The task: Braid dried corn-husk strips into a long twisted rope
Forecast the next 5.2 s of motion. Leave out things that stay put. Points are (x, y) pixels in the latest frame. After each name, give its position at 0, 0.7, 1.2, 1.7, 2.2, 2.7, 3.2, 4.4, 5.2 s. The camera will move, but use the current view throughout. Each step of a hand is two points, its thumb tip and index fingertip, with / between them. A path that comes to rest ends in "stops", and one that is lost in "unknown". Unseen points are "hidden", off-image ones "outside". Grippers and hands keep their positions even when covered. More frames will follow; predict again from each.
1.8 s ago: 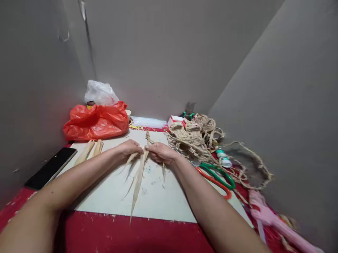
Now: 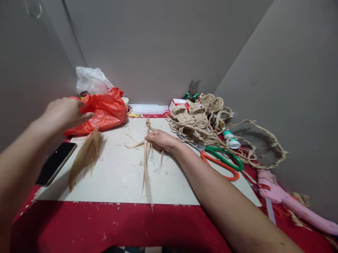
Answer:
corn-husk braid: (147, 136) (148, 132) (148, 132) (147, 132) (147, 133) (146, 131) (148, 129) (148, 131) (148, 133)
left hand: (93, 108)/(84, 113) (151, 144)/(143, 142) (140, 139)/(137, 139) (145, 142)/(141, 140) (144, 139)/(142, 143) (143, 136)/(140, 139) (143, 137)/(142, 137) (144, 131)/(143, 127) (151, 144)/(149, 147)
right hand: (145, 140)/(154, 141) (145, 137)/(153, 140) (145, 134)/(144, 142) (144, 133)/(150, 142) (142, 135)/(153, 142) (141, 133)/(150, 140) (141, 132)/(146, 137) (144, 137)/(148, 138) (146, 141)/(152, 144)

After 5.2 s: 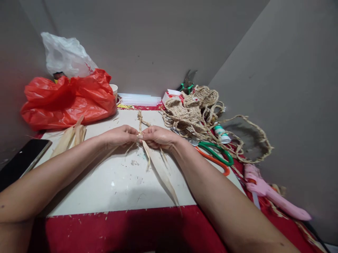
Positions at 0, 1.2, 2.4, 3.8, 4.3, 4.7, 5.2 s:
left hand: (143, 142)/(141, 144) (141, 137)/(139, 140) (140, 138)/(137, 141) (141, 153)/(140, 153) (139, 133)/(139, 142) (140, 138)/(138, 144) (139, 139)/(138, 144)
right hand: (137, 138)/(144, 141) (141, 140)/(150, 142) (142, 129)/(142, 137) (135, 139)/(142, 141) (136, 137)/(146, 138) (139, 140)/(141, 144) (143, 141)/(145, 147)

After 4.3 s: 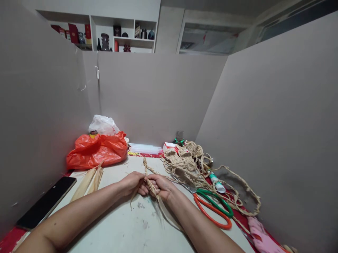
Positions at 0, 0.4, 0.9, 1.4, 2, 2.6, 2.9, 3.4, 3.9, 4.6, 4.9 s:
left hand: (147, 175)/(147, 183) (148, 179)/(146, 185) (147, 181)/(146, 185) (147, 181)/(142, 182) (149, 181)/(147, 184) (150, 181)/(145, 185) (146, 180)/(142, 184) (149, 194)/(148, 197) (147, 177)/(148, 181) (149, 182)/(145, 188) (149, 182)/(145, 186)
right hand: (145, 179)/(153, 181) (147, 182)/(148, 185) (150, 184)/(152, 189) (147, 189)/(147, 196) (151, 173)/(154, 183) (145, 178)/(153, 185) (146, 177)/(153, 184) (145, 182)/(152, 185) (147, 182)/(149, 185) (148, 185)/(151, 191) (150, 185)/(154, 190)

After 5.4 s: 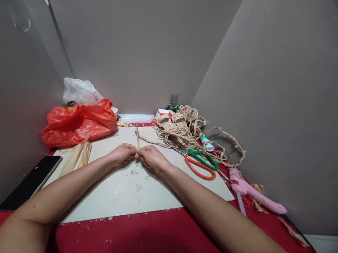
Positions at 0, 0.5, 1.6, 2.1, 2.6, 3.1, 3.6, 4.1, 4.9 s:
corn-husk strip: (78, 154) (78, 154) (78, 154) (78, 159) (143, 131) (147, 176) (141, 174) (140, 176) (143, 160)
right hand: (139, 153)/(137, 157) (136, 152)/(136, 159) (111, 159)/(113, 164) (86, 143)/(87, 142) (125, 118)/(130, 121) (143, 167)/(145, 163) (138, 162)/(142, 166) (138, 163)/(142, 167) (148, 149)/(149, 154)

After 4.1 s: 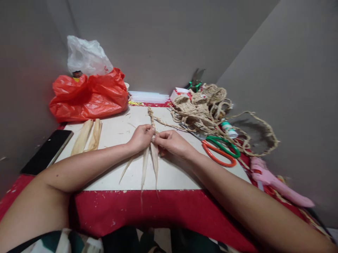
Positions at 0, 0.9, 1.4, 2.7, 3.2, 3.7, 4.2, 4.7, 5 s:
corn-husk strip: (155, 156) (158, 141) (333, 86) (102, 151) stops
right hand: (153, 143)/(158, 147) (164, 129)/(165, 135) (332, 67)/outside (144, 106)/(145, 111) (157, 132)/(164, 137) (166, 135)/(172, 139) (161, 130)/(158, 129) (161, 134)/(159, 136) (164, 131)/(161, 133)

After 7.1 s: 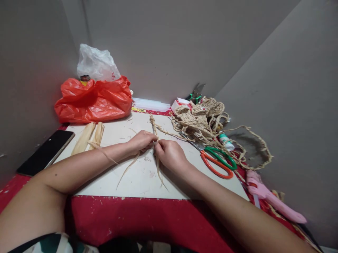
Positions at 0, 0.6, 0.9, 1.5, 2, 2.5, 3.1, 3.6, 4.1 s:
left hand: (157, 140)/(151, 143) (157, 140)/(152, 144) (159, 140)/(155, 145) (155, 142)/(155, 147) (159, 146)/(159, 151) (160, 148)/(163, 150) (158, 140)/(155, 144) (157, 142)/(154, 147) (154, 142)/(154, 147)
right hand: (156, 144)/(155, 152) (161, 140)/(162, 135) (156, 144)/(156, 147) (155, 141)/(160, 145) (155, 142)/(160, 145) (155, 143)/(161, 146) (156, 141)/(158, 144) (157, 143)/(159, 148) (160, 143)/(161, 150)

